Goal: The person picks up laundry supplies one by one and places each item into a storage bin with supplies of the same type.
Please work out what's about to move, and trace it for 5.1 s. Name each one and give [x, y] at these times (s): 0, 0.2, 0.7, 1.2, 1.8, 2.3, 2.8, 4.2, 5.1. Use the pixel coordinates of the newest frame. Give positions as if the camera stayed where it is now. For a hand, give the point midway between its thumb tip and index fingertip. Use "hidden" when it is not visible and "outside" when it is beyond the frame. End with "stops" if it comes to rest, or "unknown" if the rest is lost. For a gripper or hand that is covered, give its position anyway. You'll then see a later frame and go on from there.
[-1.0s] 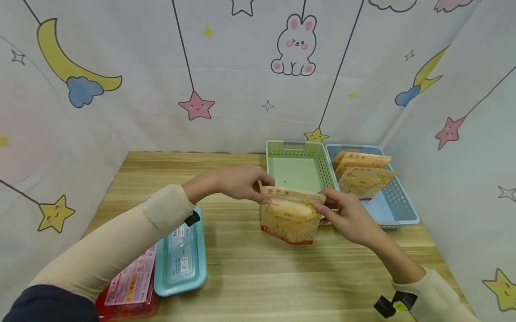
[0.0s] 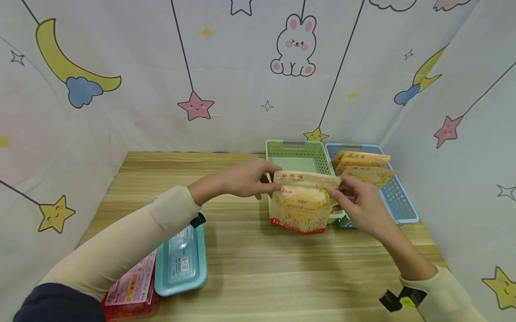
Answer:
yellow-orange laundry pouch: [303, 202] [306, 198] [318, 184] [336, 176] [351, 172] [361, 176] [372, 180] [380, 197] [375, 199]
left hand: [274, 189] [276, 185] [289, 172] [307, 164] [321, 162] [336, 165] [346, 169] [356, 194] [350, 196]
right hand: [324, 191] [330, 190] [342, 176] [357, 168] [376, 158] [390, 161] [403, 164] [401, 187] [395, 192]

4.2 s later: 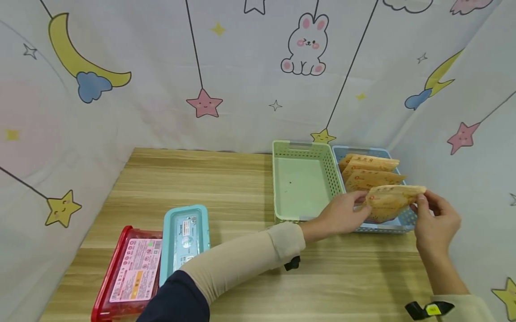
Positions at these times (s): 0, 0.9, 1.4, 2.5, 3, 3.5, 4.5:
yellow-orange laundry pouch: [390, 201] [384, 203] [385, 205] [383, 204] [401, 209] stops
left hand: [364, 197] [358, 199] [359, 202] [357, 197] [344, 188] [323, 183] [296, 189]
right hand: [410, 192] [403, 196] [409, 198] [399, 186] [383, 181] [366, 179] [340, 184]

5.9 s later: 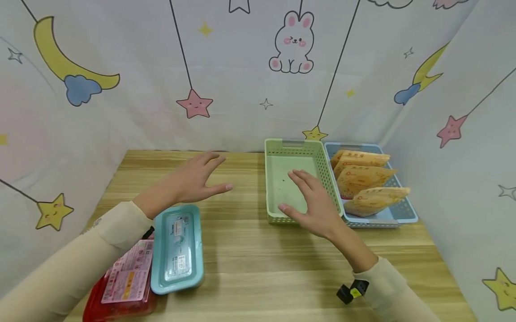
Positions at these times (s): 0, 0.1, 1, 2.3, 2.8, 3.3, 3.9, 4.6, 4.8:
left hand: [225, 172] [221, 175] [184, 204] [181, 214] stops
right hand: [280, 189] [276, 190] [238, 199] [195, 220] [192, 223] stops

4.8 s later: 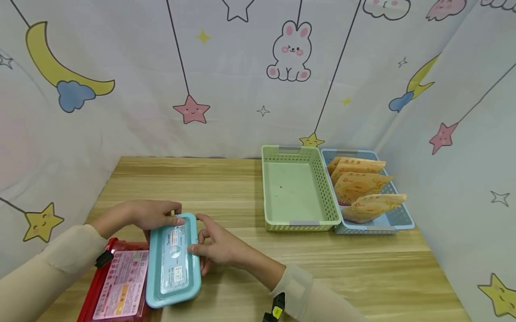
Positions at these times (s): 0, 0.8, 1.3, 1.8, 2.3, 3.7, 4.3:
teal lidded box: [174, 259] [174, 259] [185, 251] [194, 244] [203, 236] [219, 210] [240, 186]
left hand: [180, 223] [181, 221] [190, 216] [186, 213] [188, 222] [204, 196] [223, 170]
right hand: [188, 230] [188, 228] [199, 230] [208, 227] [216, 220] [232, 200] [252, 177]

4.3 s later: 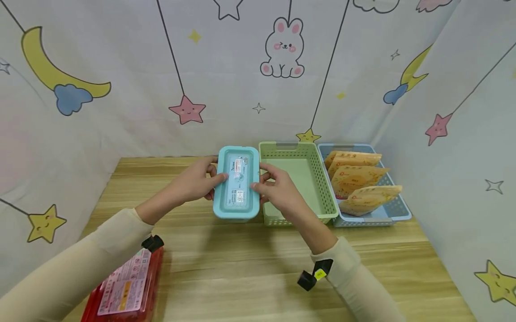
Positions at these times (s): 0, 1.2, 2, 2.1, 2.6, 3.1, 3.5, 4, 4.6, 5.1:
teal lidded box: [237, 182] [271, 165] [290, 169] [291, 169] [296, 182] [299, 186] [298, 187] [299, 187] [309, 187] [312, 187]
left hand: [220, 167] [253, 150] [271, 154] [273, 157] [280, 179] [284, 184] [283, 188] [283, 187] [294, 186] [299, 187]
right hand: [249, 173] [282, 157] [299, 161] [301, 163] [305, 173] [308, 177] [306, 179] [306, 183] [314, 184] [310, 183]

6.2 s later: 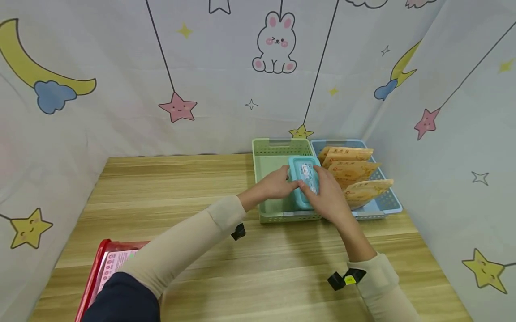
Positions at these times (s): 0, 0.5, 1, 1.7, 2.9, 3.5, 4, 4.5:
left hand: [291, 174] [283, 162] [269, 153] [249, 151] [199, 161] [153, 186] [120, 212] unknown
right hand: [303, 173] [301, 165] [295, 165] [286, 165] [236, 179] [206, 197] [183, 212] [147, 238]

